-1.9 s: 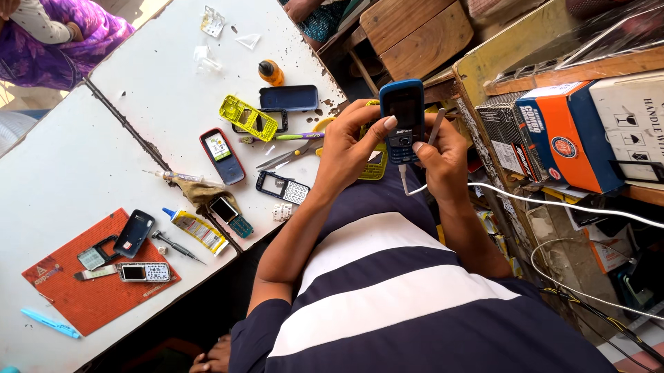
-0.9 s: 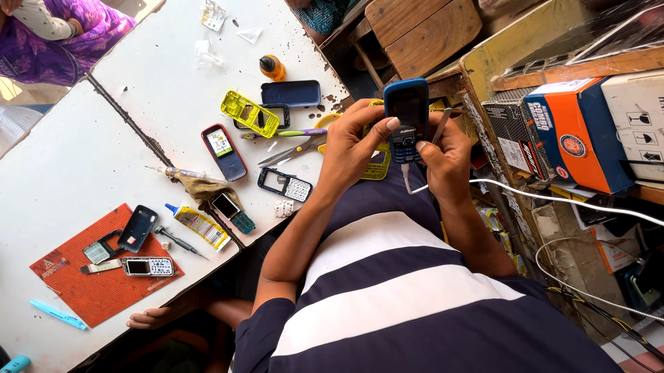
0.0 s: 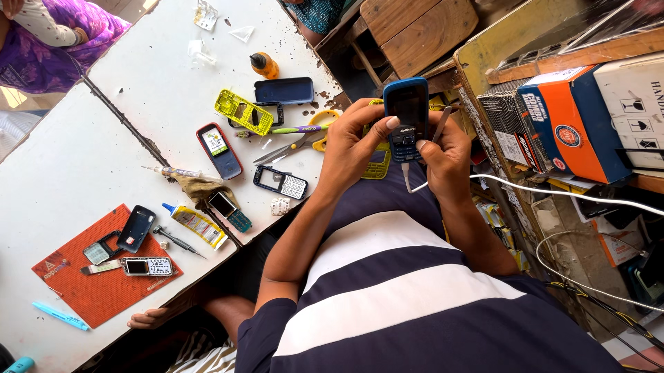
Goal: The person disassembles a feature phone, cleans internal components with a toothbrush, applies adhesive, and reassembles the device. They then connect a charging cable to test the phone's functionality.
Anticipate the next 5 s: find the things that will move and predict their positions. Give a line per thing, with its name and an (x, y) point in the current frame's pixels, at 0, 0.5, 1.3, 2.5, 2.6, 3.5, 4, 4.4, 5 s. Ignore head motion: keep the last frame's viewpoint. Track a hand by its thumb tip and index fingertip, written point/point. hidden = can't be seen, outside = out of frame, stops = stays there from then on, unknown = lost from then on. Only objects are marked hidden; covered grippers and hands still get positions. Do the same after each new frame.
blue feature phone: (407, 120) (406, 118) (407, 119) (406, 119) (406, 119) (406, 119) (405, 119) (400, 116) (371, 92)
yellow phone housing frame: (377, 157) (377, 158) (377, 158) (377, 158) (377, 158) (377, 158) (376, 158) (373, 157) (366, 141)
metal tweezers: (441, 124) (441, 125) (441, 125) (441, 125) (441, 125) (440, 126) (439, 125) (434, 122) (423, 143)
white charging cable: (539, 191) (539, 190) (539, 191) (539, 190) (539, 190) (538, 192) (538, 191) (536, 193) (545, 159)
left hand: (395, 122)/(397, 114) (395, 121)/(397, 113) (396, 121)/(397, 113) (395, 122)/(397, 113) (395, 122)/(398, 113) (396, 121)/(397, 113) (395, 122)/(397, 113) (389, 116)/(393, 109) (356, 98)/(364, 100)
right hand: (422, 145)/(416, 117) (423, 145)/(415, 118) (423, 145)/(417, 118) (422, 145)/(415, 117) (422, 145)/(416, 117) (422, 145)/(415, 119) (421, 145)/(413, 118) (418, 140)/(411, 116) (398, 134)/(411, 124)

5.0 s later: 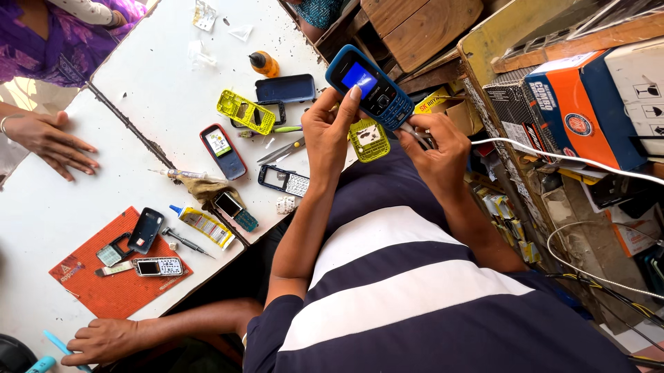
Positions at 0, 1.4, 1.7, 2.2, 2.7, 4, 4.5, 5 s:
blue feature phone: (370, 87) (363, 122) (346, 133) (323, 144) (312, 139) (334, 144) (336, 144) (306, 172)
yellow phone housing frame: (367, 138) (348, 163) (323, 175) (253, 164) (246, 147) stops
metal tweezers: (423, 138) (398, 112) (369, 120) (345, 130) (344, 125) hidden hidden hidden
white charging cable: (550, 154) (624, 164) stops
left hand: (355, 93)/(363, 95) (348, 129)/(354, 122) (315, 156)/(316, 144) (247, 155)/(229, 148) (299, 150)/(268, 133) (316, 123)/(336, 100) (321, 126)/(339, 105) (279, 164)/(298, 131)
right hand: (398, 130)/(412, 119) (388, 126)/(382, 112) (358, 142)/(351, 127) (337, 151)/(330, 137) (332, 149)/(327, 130) outside unknown

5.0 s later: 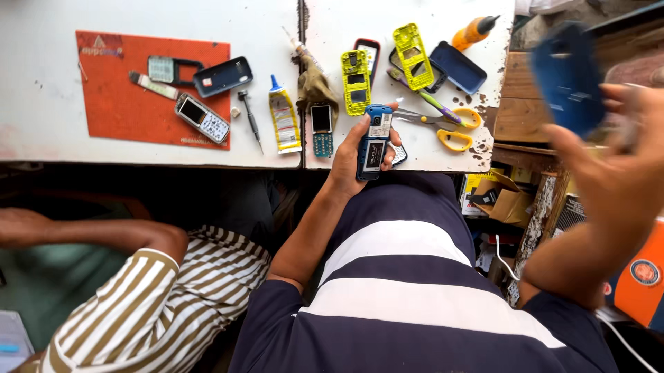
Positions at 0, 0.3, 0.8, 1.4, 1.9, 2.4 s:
blue feature phone: (375, 142) (316, 167) (298, 180) (308, 181) (313, 177) (323, 177)
metal tweezers: hidden hidden outside outside (300, 133) (302, 145)
blue phone back cover: hidden (336, 17) (295, 4) (284, 17) stops
left hand: (364, 116)/(395, 104) (292, 148)/(324, 127) (268, 170)/(287, 142) (276, 173)/(292, 143) (279, 171)/(289, 139) (290, 168)/(299, 139)

